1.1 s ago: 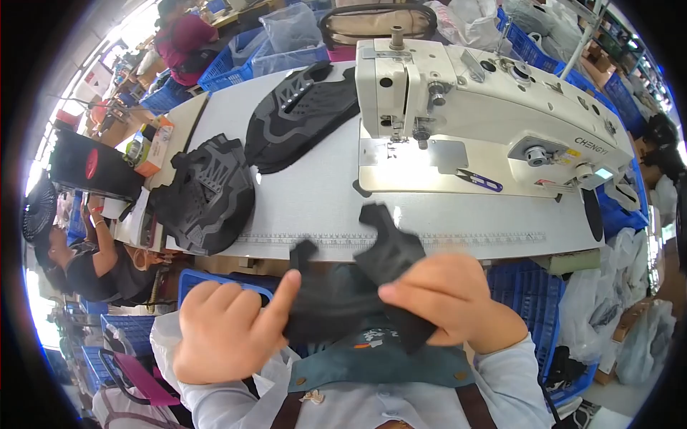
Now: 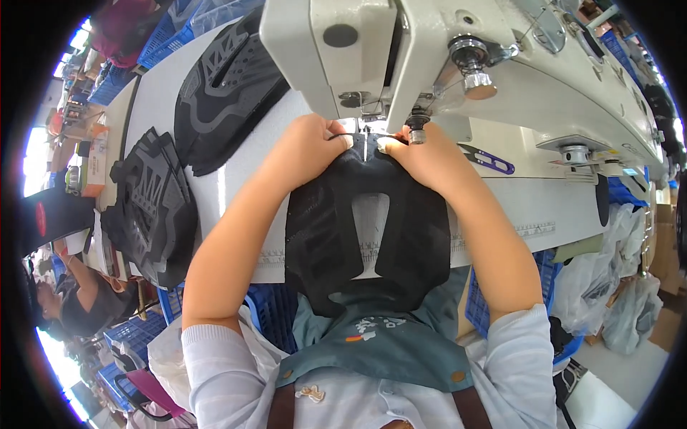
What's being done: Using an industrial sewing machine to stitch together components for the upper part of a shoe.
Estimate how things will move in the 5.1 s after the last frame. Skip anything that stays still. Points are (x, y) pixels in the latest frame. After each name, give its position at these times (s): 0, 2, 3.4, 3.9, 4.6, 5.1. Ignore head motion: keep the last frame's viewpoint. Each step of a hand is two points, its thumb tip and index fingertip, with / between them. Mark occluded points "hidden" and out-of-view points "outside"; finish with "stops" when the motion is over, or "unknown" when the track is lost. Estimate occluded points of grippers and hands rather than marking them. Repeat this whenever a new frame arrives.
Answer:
black shoe upper: (368, 180) (374, 168) stops
left hand: (348, 144)/(336, 142) (340, 124)/(335, 117) (343, 124)/(340, 114) (344, 123)/(342, 113) (343, 123)/(341, 111) (346, 119)/(341, 105)
right hand: (386, 146)/(404, 149) (386, 142)/(407, 130) (408, 140)/(410, 139) (406, 129)/(405, 136) stops

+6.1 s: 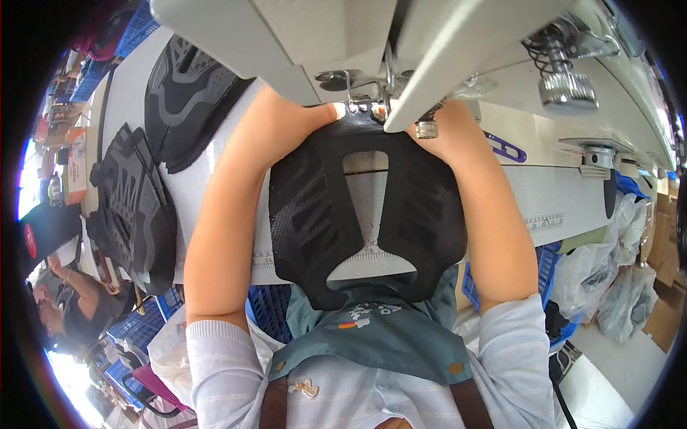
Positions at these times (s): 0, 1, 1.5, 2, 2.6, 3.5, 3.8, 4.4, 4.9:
black shoe upper: (365, 143) (363, 138) (363, 138) (363, 138) (363, 138) (343, 243) (342, 287) (359, 325) (344, 272)
left hand: (335, 109)/(327, 89) (325, 105)/(326, 87) (325, 104)/(326, 89) (328, 103)/(327, 87) (330, 98)/(330, 82) (316, 194)/(310, 170) (309, 223)/(303, 196) (313, 301)/(324, 290) (302, 238)/(301, 223)
right hand: (401, 113)/(404, 118) (404, 111)/(405, 119) (406, 112)/(406, 116) (386, 114)/(408, 106) (395, 104)/(411, 110) (367, 193)/(374, 160) (372, 222)/(371, 191) (396, 289)/(400, 301) (399, 236)/(397, 220)

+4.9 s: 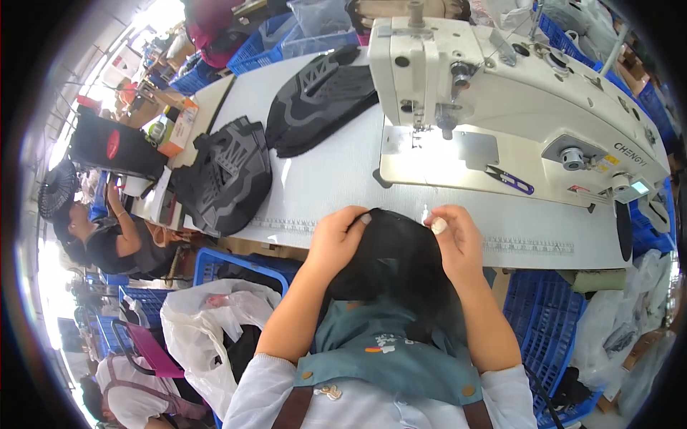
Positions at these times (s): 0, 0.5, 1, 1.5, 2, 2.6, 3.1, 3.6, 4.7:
black shoe upper: (389, 247) (301, 119) (308, 119) stops
purple thread snips: (510, 180) (510, 180) (510, 180) (510, 180) (510, 180) (493, 173) (509, 175) (436, 208) (506, 187)
left hand: (364, 220)/(366, 211) (263, 76)/(255, 65) (399, 144)/(394, 140) (401, 135)/(395, 135) (420, 172)/(420, 167) (403, 150)/(407, 152) (408, 184)/(409, 184) (408, 192)/(409, 192) (416, 196)/(414, 195)
right hand: (433, 224)/(433, 217) (437, 223)/(432, 213) (432, 223)/(429, 219) (433, 224)/(430, 220) (436, 233)/(432, 228) (503, 183)/(503, 168) (506, 182)/(509, 173) (434, 216)/(434, 207) (428, 191)/(406, 170)

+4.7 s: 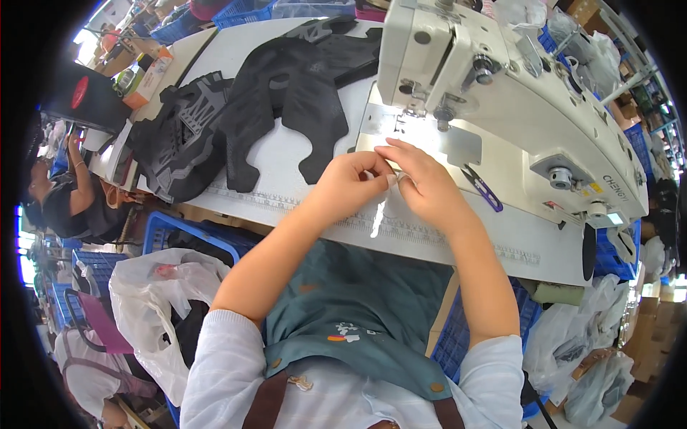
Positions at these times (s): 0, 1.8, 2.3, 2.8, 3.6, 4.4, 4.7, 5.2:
left hand: (390, 183)/(387, 182) (378, 118)/(375, 117) (378, 119)/(375, 117) (378, 119)/(375, 117) (387, 122)/(396, 116) (389, 122)/(393, 118) (392, 124)/(397, 118) (386, 113)/(387, 108)
right hand: (405, 180)/(385, 153) (408, 133)/(413, 134) (407, 132)/(414, 130) (407, 133)/(412, 133) (407, 132)/(411, 133) (405, 130)/(411, 130) (406, 131)/(414, 131) (410, 134)/(415, 134)

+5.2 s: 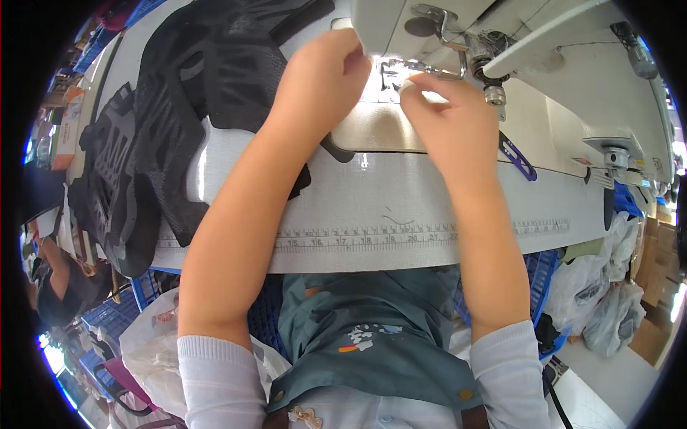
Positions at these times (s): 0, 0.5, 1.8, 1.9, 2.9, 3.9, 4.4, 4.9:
black shoe upper: (196, 62) (196, 62) (196, 62) (196, 62) (169, 110) (371, 188) (385, 119) (381, 123)
left hand: (362, 63)/(361, 55) (331, 67)/(338, 71) (354, 77)/(353, 71) (354, 69)/(355, 64) (80, 145)/(81, 129) (334, 164)/(329, 149) (365, 74)/(361, 57) (356, 75)/(345, 68)
right hand: (409, 92)/(415, 89) (370, 130)/(380, 124) (398, 136)/(395, 123) (396, 138)/(393, 123) (295, 179)/(286, 93) (401, 139)/(401, 147) (429, 89)/(423, 100) (426, 91)/(420, 99)

